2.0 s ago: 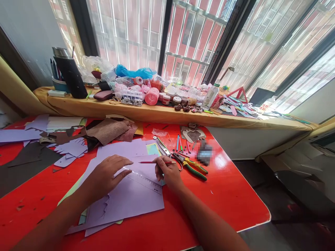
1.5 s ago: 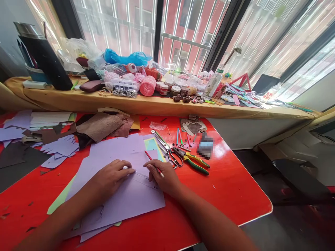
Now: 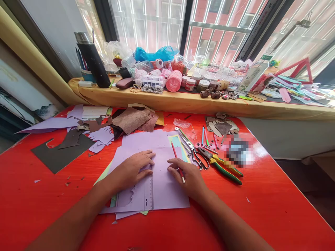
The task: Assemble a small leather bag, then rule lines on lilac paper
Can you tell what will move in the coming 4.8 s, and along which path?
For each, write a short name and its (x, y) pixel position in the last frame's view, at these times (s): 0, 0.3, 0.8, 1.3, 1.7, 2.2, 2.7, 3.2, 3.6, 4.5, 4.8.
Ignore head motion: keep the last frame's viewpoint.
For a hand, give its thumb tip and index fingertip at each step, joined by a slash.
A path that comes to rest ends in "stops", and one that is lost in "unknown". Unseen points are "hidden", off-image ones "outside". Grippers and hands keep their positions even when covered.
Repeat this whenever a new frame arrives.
red pencil: (178, 162) (180, 160) (181, 164) (178, 164) (179, 162) (179, 160) (180, 161) (182, 160) (187, 155) (182, 159) (183, 158)
clear plastic ruler: (149, 187) (148, 180) (148, 171) (148, 170) (148, 174) (146, 177) (148, 178) stops
lilac paper sheet: (160, 179) (160, 179) (161, 178) (158, 172) stops
left hand: (151, 169)/(155, 165) (145, 173)/(149, 166) (157, 199)/(167, 180) (157, 191)/(163, 170) (147, 194)/(152, 167) (147, 199)/(151, 168) (147, 199)/(152, 168) stops
right hand: (170, 169)/(166, 164) (172, 164)/(169, 162) (173, 166)/(168, 164) (171, 167)/(166, 165) (172, 164)/(169, 163) (172, 162)/(169, 162) (172, 162)/(169, 163) (182, 156)/(174, 158) (191, 149)/(181, 154) (185, 152)/(176, 158) (185, 152)/(176, 158)

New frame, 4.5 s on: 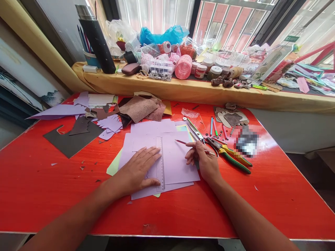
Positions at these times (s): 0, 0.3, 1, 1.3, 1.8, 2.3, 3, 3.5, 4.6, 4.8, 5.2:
red pencil: (194, 147) (195, 147) (194, 147) (194, 147) (193, 147) (192, 148) (191, 149) (192, 149) (181, 150) stops
right hand: (197, 140)/(186, 146) (198, 141)/(186, 146) (200, 140)/(186, 146) (199, 140)/(185, 146) (200, 140)/(184, 146) (201, 140)/(184, 146) (200, 140)/(183, 147) (198, 140)/(182, 147) (182, 143)/(175, 147) (181, 144)/(174, 148) (179, 145)/(172, 146)

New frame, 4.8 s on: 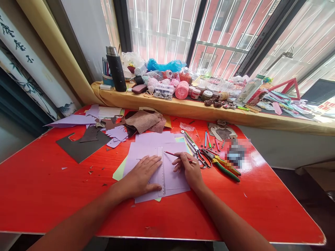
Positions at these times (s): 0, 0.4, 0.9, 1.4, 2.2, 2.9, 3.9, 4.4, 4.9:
red pencil: (181, 158) (179, 157) (177, 155) (177, 156) (177, 160) (185, 185) (189, 193) (193, 177) (191, 156)
clear plastic ruler: (161, 171) (161, 171) (161, 172) (161, 172) (161, 171) (161, 171) (162, 171) (161, 168) (158, 163)
lilac paper sheet: (167, 167) (167, 167) (167, 167) (167, 167) (167, 167) (167, 167) (167, 167) (167, 167) (166, 158)
left hand: (161, 188)/(164, 162) (161, 188)/(164, 162) (161, 188)/(164, 162) (161, 188)/(164, 163) (161, 188)/(164, 162) (161, 187)/(164, 162) (161, 187)/(163, 162) (161, 186)/(163, 161) (157, 178)/(160, 155)
right hand: (181, 152)/(174, 156) (179, 152)/(172, 154) (177, 152)/(170, 154) (176, 152)/(171, 154) (174, 152)/(175, 166) (183, 175)/(189, 195) (187, 184)/(191, 204) (191, 170)/(193, 188) (185, 155)/(188, 165)

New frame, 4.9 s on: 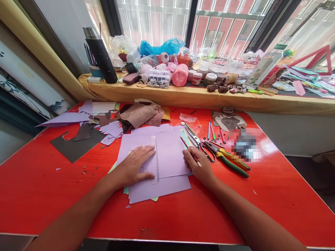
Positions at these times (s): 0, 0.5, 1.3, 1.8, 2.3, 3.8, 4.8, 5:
red pencil: (191, 151) (193, 155) (186, 158) (185, 157) (187, 154) (188, 153) (191, 154) (194, 156)
clear plastic ruler: (154, 160) (157, 161) (148, 162) (159, 167) (168, 163) (173, 161) (174, 162) (175, 162)
left hand: (154, 176)/(157, 151) (157, 178)/(160, 152) (149, 162)/(151, 154) (148, 164)/(159, 160) (160, 160)/(161, 165) (166, 170)/(166, 160) (169, 179)/(169, 168) (171, 180)/(171, 167)
right hand: (183, 151)/(187, 162) (185, 155)/(189, 165) (177, 161)/(181, 167) (177, 161)/(180, 167) (178, 158)/(181, 165) (185, 159)/(179, 158) (192, 150)/(181, 158) (190, 151)/(185, 164)

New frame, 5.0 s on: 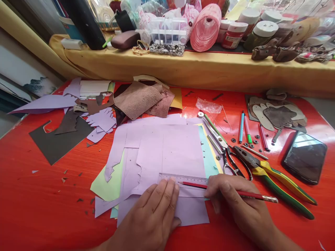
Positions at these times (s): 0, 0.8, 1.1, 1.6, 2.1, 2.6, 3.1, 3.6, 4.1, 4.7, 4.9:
red pencil: (226, 191) (229, 181) (231, 174) (238, 173) (233, 164) (231, 177) (233, 175) stops
metal scissors: (225, 146) (225, 146) (224, 144) (229, 139) (226, 138) stops
yellow and green pliers: (265, 172) (265, 172) (266, 171) (274, 165) (271, 163) stops
left hand: (179, 213)/(180, 188) (175, 215)/(182, 192) (175, 215)/(182, 193) (175, 215)/(182, 193) (176, 217)/(182, 193) (174, 217)/(181, 194) stops
right hand: (219, 180)/(206, 198) (224, 168)/(208, 181) (227, 161)/(212, 174) (236, 159)/(217, 171) (233, 155)/(214, 161) (225, 165)/(215, 179) (225, 161)/(217, 177) (229, 157)/(222, 176) (228, 158)/(221, 176) stops

